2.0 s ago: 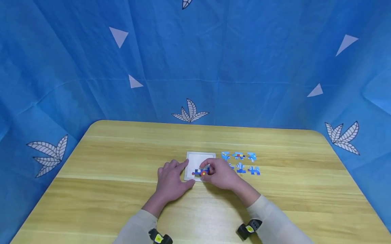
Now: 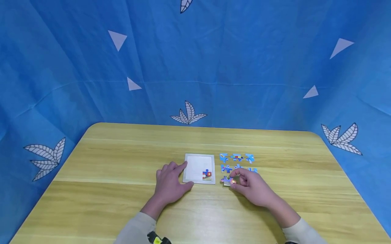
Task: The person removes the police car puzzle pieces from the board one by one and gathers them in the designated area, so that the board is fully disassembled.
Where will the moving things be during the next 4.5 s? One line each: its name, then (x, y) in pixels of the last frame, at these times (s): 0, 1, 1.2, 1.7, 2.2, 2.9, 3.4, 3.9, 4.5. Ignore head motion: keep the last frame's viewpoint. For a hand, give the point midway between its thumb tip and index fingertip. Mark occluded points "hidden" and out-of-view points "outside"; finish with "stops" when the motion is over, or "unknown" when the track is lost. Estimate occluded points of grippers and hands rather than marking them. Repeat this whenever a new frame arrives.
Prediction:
blue puzzle edge piece with orange light: (228, 181) (241, 184) (241, 183) hidden hidden hidden hidden hidden (241, 184)
blue and red puzzle corner piece: (207, 174) (207, 174) (207, 174) (207, 174) (206, 174) (203, 172) (205, 173) (229, 176) (252, 182)
right hand: (231, 181) (243, 184) (241, 182) (217, 178) (210, 177) (208, 174) (210, 175) (232, 178) (254, 183)

